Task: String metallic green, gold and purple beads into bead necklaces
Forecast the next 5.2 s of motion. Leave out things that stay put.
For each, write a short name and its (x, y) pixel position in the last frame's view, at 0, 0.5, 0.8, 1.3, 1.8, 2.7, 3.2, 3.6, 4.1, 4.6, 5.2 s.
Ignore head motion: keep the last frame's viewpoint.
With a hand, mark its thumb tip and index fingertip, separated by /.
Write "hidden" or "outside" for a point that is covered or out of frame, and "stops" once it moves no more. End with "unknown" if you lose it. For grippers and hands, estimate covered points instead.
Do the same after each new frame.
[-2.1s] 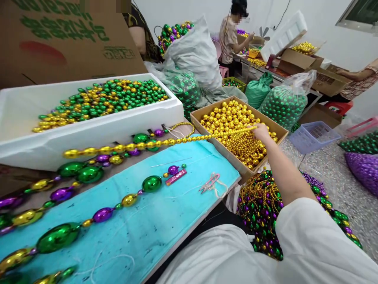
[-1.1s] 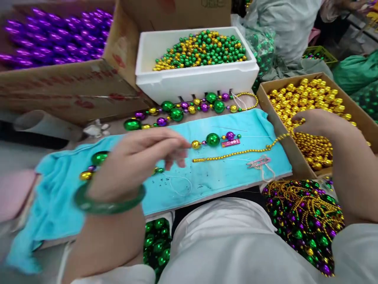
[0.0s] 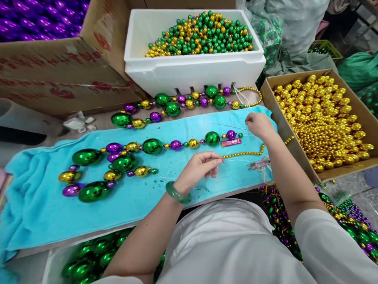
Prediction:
strand of small gold beads: (255, 154) (253, 153) (254, 155) (259, 157) (252, 156) (240, 158) (246, 156) (255, 154) (258, 155) (253, 156) (250, 156)
pink thread snips: (260, 164) (257, 164) (264, 167) (242, 171) (261, 162) (239, 142) (236, 140) (282, 153) (276, 179) (260, 167) (244, 170)
left hand: (224, 160)/(222, 161) (217, 158)/(215, 157) (218, 155)/(217, 154) (229, 164)/(228, 164) (226, 169)/(227, 171) (204, 155)/(203, 154) (205, 156)/(203, 154) (201, 153)/(200, 153) (210, 152)/(208, 152) (205, 155)/(205, 155) (201, 155)/(200, 155)
right hand: (250, 123)/(246, 123) (264, 162)/(260, 162) (269, 166)/(269, 167) (241, 170)/(239, 178) (253, 163)/(251, 160) (243, 144)/(240, 140) (239, 142)/(235, 141) (276, 154)/(271, 154) (280, 179)/(273, 176) (264, 164)/(262, 163) (247, 168)/(247, 167)

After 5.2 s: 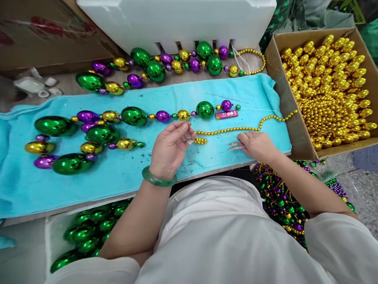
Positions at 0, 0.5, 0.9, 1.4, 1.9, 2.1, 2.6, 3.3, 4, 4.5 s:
strand of small gold beads: (245, 129) (244, 129) (246, 130) (262, 122) (226, 131) (232, 135) (239, 134) (240, 131) (238, 129) (228, 139)
pink thread snips: (237, 146) (256, 139) (284, 152) (270, 136) stops
left hand: (188, 125)/(187, 126) (185, 125)/(185, 126) (189, 124)/(188, 126) (209, 127)/(207, 127) (194, 134)/(196, 133) (196, 135)/(197, 136) (158, 133)/(161, 138) (214, 137)/(215, 139) (148, 143)/(151, 145) (191, 138)/(194, 139)
right hand: (241, 144)/(241, 143) (260, 139)/(257, 138) (275, 154)/(278, 152) (221, 135)/(220, 132) (239, 115)/(242, 117) (261, 105)/(262, 110) (277, 96)/(276, 102) (258, 107)/(260, 112) (254, 103)/(256, 110) (231, 124)/(233, 125)

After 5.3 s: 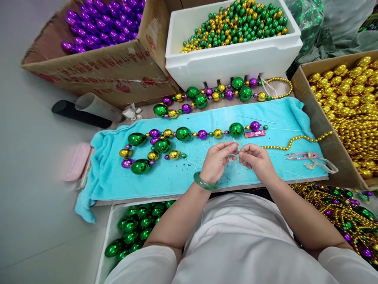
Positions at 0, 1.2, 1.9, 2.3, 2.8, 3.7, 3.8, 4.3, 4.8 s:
strand of small gold beads: (281, 148) (264, 153) (286, 148) (288, 145) (288, 147) (288, 148) (287, 147) (288, 147) (292, 146)
left hand: (238, 146)/(237, 146) (248, 151)/(248, 154) (256, 152)/(254, 155) (254, 151)/(253, 152) (248, 150)/(249, 150) (247, 145)/(247, 148) (247, 145)/(247, 148) (249, 147)/(248, 148) (247, 149)/(247, 152)
right hand: (238, 153)/(241, 156) (263, 138)/(264, 142) (252, 147)/(250, 150) (250, 146)/(250, 148) (251, 145)/(251, 147) (249, 148)/(247, 144) (249, 149)/(248, 144) (250, 148)/(249, 149) (263, 140)/(263, 142)

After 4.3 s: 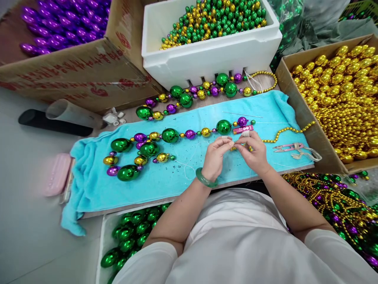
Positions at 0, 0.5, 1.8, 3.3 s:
strand of small gold beads: (272, 141) (276, 139) (253, 145) (236, 147)
left hand: (235, 144)/(234, 145) (234, 146)/(235, 149) (247, 141)/(250, 140) unknown
right hand: (236, 145)/(236, 146) (247, 136)/(249, 138) (268, 140)/(263, 141) (272, 133)/(272, 135)

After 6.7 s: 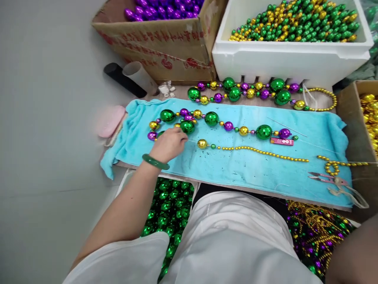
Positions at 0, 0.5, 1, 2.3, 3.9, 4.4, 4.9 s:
strand of small gold beads: (263, 152) (261, 149) (268, 154) (266, 162) (272, 163) stops
unfinished necklace of large green, gold and purple beads: (189, 125) (210, 125) (194, 125) (192, 127) (193, 127) (197, 126) (197, 126)
left hand: (187, 138)/(189, 141) (216, 147)/(217, 142) (211, 154)/(212, 143) (218, 155)/(218, 153) (219, 155)/(220, 153) (229, 157)/(230, 155) (237, 158)/(237, 156)

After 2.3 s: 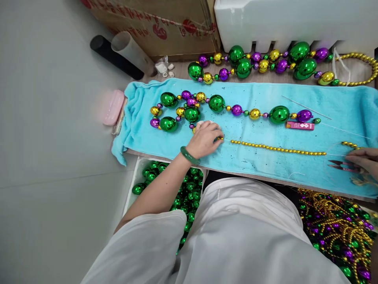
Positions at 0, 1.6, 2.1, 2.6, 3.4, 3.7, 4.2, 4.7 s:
strand of small gold beads: (278, 149) (284, 150) (286, 150) (284, 149) (284, 149) (274, 147) (273, 147) (276, 146)
unfinished necklace of large green, gold and purple beads: (194, 111) (193, 112) (195, 111) (194, 110) (199, 109) (198, 110) (200, 109) (204, 108)
left hand: (224, 142)/(223, 140) (225, 141)/(226, 140) (236, 143)/(237, 141) (245, 145)/(245, 143) (245, 145)/(246, 142) (263, 148)/(264, 142) stops

